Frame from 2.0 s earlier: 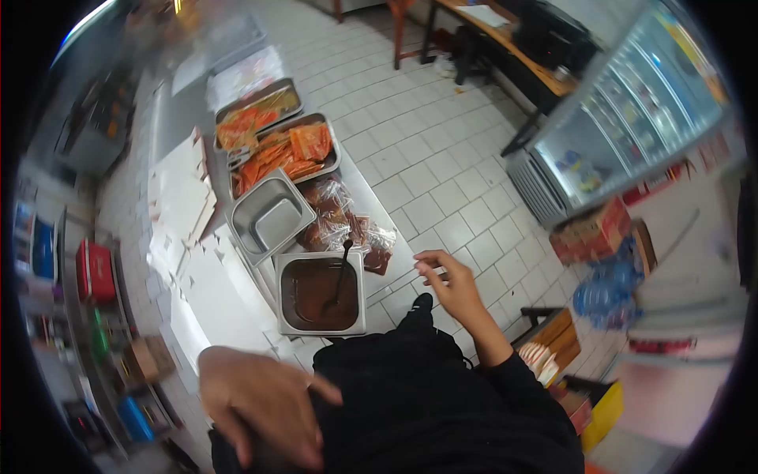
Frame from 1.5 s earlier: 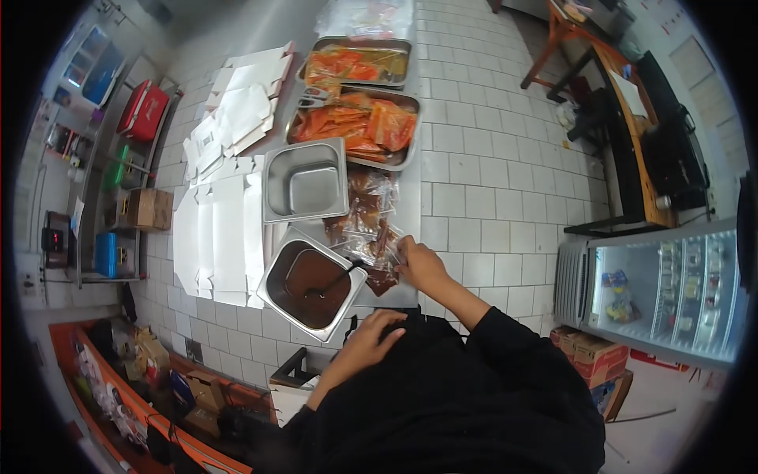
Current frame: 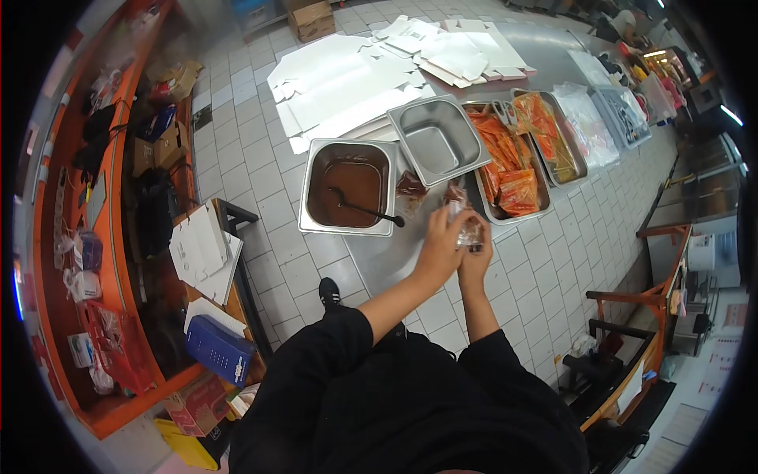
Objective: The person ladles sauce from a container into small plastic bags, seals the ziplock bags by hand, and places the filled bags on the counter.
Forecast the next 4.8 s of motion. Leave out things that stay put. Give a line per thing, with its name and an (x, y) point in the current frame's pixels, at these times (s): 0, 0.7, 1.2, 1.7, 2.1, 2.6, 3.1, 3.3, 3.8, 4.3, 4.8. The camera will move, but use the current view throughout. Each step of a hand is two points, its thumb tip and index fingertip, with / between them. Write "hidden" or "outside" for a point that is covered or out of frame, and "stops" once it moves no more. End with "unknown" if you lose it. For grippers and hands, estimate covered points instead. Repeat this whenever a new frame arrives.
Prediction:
bunch of filled sauce bags: (463, 219) (249, 179) (83, 293) (117, 341) (117, 341) (117, 341) (117, 341) (117, 341) (117, 341) hidden hidden
filled brown sauce packet: (411, 185) (411, 185) (411, 185) (411, 185) (411, 185) (411, 185) (426, 201) (440, 195) (108, 269) hidden hidden
left hand: (462, 244)/(471, 211) (228, 221)/(192, 186) (83, 300)/(68, 298) (126, 367)/(122, 372) (119, 280)/(119, 282) (183, 200)/(188, 195) (219, 223)/(223, 216) (212, 228)/(220, 220) (120, 257)/(125, 251) (77, 324)/(85, 328) (116, 183)/(109, 175)
right hand: (455, 238)/(468, 213) (233, 199)/(248, 168) (85, 300)/(70, 291) (110, 332)/(103, 334) (93, 214)/(90, 209) (487, 221)/(489, 220) (439, 206)/(452, 206) (455, 204)/(460, 208) (134, 257)/(127, 245) (122, 275)/(119, 266) (197, 261)/(207, 257)

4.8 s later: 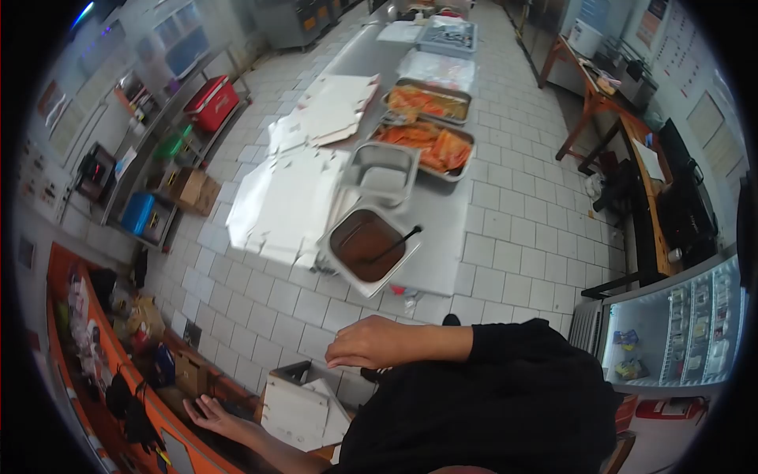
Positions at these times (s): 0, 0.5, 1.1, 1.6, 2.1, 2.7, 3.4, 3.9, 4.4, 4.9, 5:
clear pack of ziplock bags: hidden hidden (450, 69) (450, 69) (451, 67) (456, 61) (470, 71) (467, 75) (450, 75) stops
stack of empty ziplock bags: hidden hidden hidden hidden hidden hidden (476, 51) (476, 47) (484, 34) (519, 98) (531, 109)
left hand: (203, 399)/(188, 402) (485, 207)/(484, 193) (490, 84)/(483, 76) (460, 73)/(439, 55) (460, 69)/(446, 53) (467, 61)/(453, 44) (482, 64)/(471, 43) (484, 66)/(470, 48) (479, 50)/(460, 44) (512, 94)/(507, 101) (524, 104)/(519, 111)
right hand: (338, 368)/(340, 361) (541, 203)/(540, 204) (498, 84)/(494, 85) (455, 67)/(448, 61) (457, 58)/(452, 60) (466, 49)/(462, 47) (478, 51)/(475, 52) (480, 45)/(473, 49) (487, 33)/(482, 35) (517, 88)/(509, 88) (528, 100)/(521, 102)

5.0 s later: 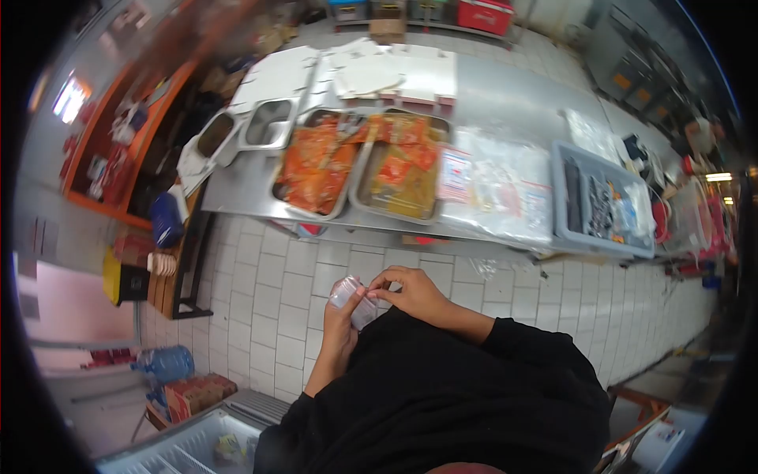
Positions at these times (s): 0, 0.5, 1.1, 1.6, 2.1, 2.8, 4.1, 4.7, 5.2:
stack of empty ziplock bags: (353, 301) (217, 354) (150, 267) (129, 251) (110, 194) (140, 196) (181, 136) (189, 129) (182, 130)
small ziplock bag: hidden (212, 295) (154, 253) (127, 233) (114, 186) (143, 194) (187, 136) (193, 131) (189, 128)
black ladle: hidden hidden (211, 152) (211, 152) (211, 152) (211, 152) (221, 151) (186, 141) (217, 150)
left hand: (360, 287)/(356, 282) (207, 335)/(215, 337) (160, 256)/(158, 259) (127, 239)/(132, 237) (116, 189)/(113, 186) (143, 200)/(147, 185) (184, 141)/(189, 133) (190, 135)/(198, 126) (187, 135)/(188, 121)
right hand: (372, 298)/(373, 287) (213, 288)/(212, 287) (153, 257)/(157, 249) (126, 225)/(128, 230) (111, 189)/(116, 178) (144, 200)/(144, 192) (213, 148)/(213, 151) (158, 149)/(162, 145) (195, 146)/(198, 145)

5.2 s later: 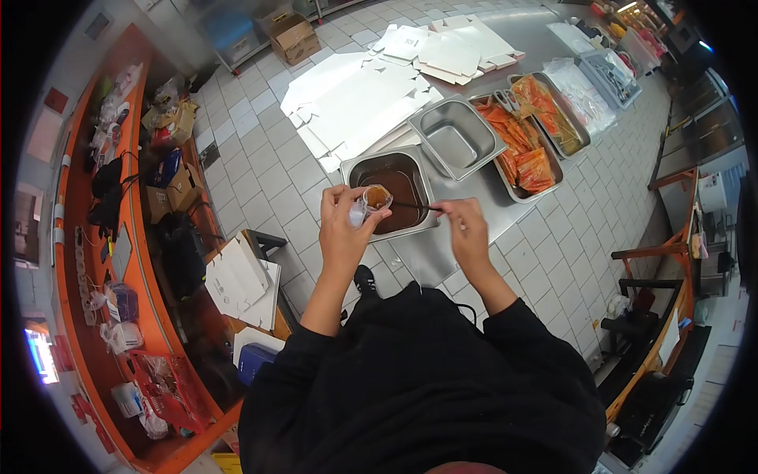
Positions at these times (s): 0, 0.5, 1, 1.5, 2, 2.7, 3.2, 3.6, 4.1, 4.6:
stack of empty ziplock bags: (356, 214) (369, 267) (424, 302) (410, 310) (428, 299) (414, 311) (424, 304) (418, 334) (408, 318) (406, 328)
small ziplock bag: (377, 199) (397, 247) (427, 259) (440, 290) (454, 276) (456, 215) stops
small ziplock bag: hidden hidden hidden hidden hidden (459, 276) (460, 297) (448, 303) (436, 299) (422, 316)
black ladle: (415, 206) (403, 218) stops
left hand: (384, 211)/(364, 191) (401, 258)/(397, 232) (446, 293)/(437, 270) (443, 305)/(437, 305) (449, 292)/(443, 277) (422, 283)/(416, 279) (456, 307)/(447, 302) (442, 307)/(442, 306) (419, 300)/(411, 295) (431, 327)/(424, 298)
right hand: (456, 203)/(446, 203) (432, 248)/(426, 248) (473, 272)/(477, 265) (479, 307)/(482, 300) (478, 285)/(481, 274) (483, 265)/(479, 260) (467, 303)/(479, 285) (465, 300)/(454, 299) (444, 306)/(462, 277) (436, 325)/(433, 310)

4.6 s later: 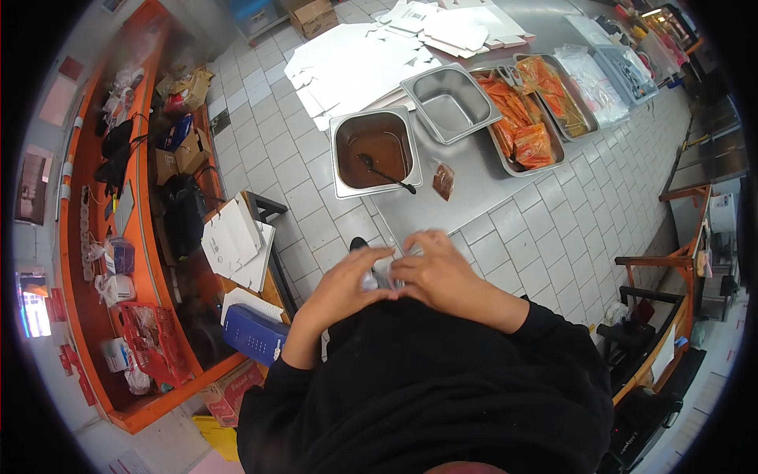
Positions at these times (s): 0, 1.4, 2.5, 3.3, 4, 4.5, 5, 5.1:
stack of empty ziplock bags: (368, 281) (327, 180) (330, 193) (369, 267) (386, 289) (389, 267) (365, 267) (350, 267)
small ziplock bag: (386, 270) (354, 174) (365, 174) (411, 247) (423, 277) (427, 206) stops
black ladle: (387, 177) (400, 148) (385, 183) stops
left hand: (395, 284)/(390, 252) (355, 171)/(341, 160) (365, 188)/(352, 162) (398, 263)/(393, 247) (416, 279)/(415, 271) (391, 236)/(393, 227) (377, 241)/(371, 235) (361, 237)/(355, 234)
right hand: (401, 283)/(398, 265) (453, 143)/(441, 146) (388, 170)/(376, 173) (432, 242)/(433, 229) (436, 280)/(439, 273) (423, 257)/(435, 236) (424, 266)/(422, 255) (425, 265)/(424, 253)

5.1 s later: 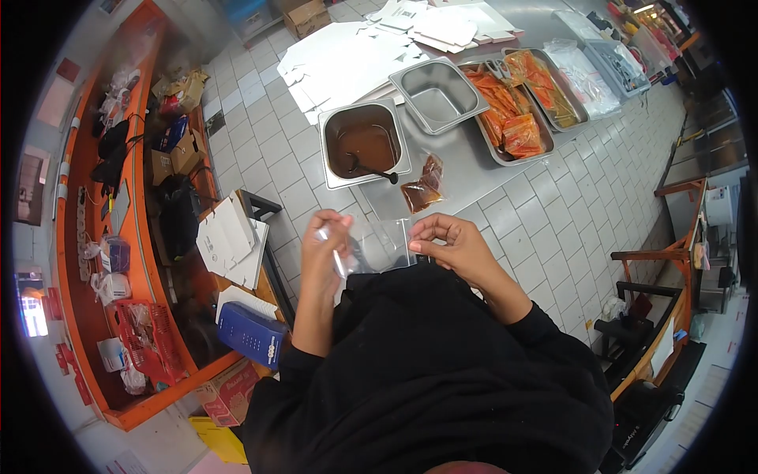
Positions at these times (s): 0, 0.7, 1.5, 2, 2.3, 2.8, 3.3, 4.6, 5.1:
stack of empty ziplock bags: (338, 251) (350, 278) (355, 251) (347, 256) (320, 226) (315, 210) (317, 179) (316, 217) (330, 232)
small ziplock bag: (384, 244) (384, 255) (382, 222) (372, 245) (339, 210) (331, 197) (336, 167) (351, 185) (384, 204)
black ladle: (371, 169) (371, 169) (371, 169) (371, 169) (367, 156) (386, 156) (385, 136) (363, 157) (363, 157)
left hand: (348, 221)/(342, 219) (373, 246)/(377, 252) (374, 240)/(374, 231) (377, 268)/(373, 234) (350, 223)/(337, 198) (342, 206)/(328, 188) (344, 172)/(327, 160) (343, 187)/(337, 165) (369, 222)/(364, 212)
right hand: (412, 247)/(411, 236) (393, 251)/(388, 254) (398, 220)/(409, 197) (389, 225)/(396, 194) (384, 165)/(387, 157) (424, 139)/(413, 150) (443, 123)/(427, 132) (366, 176)/(365, 172) (401, 198)/(403, 189)

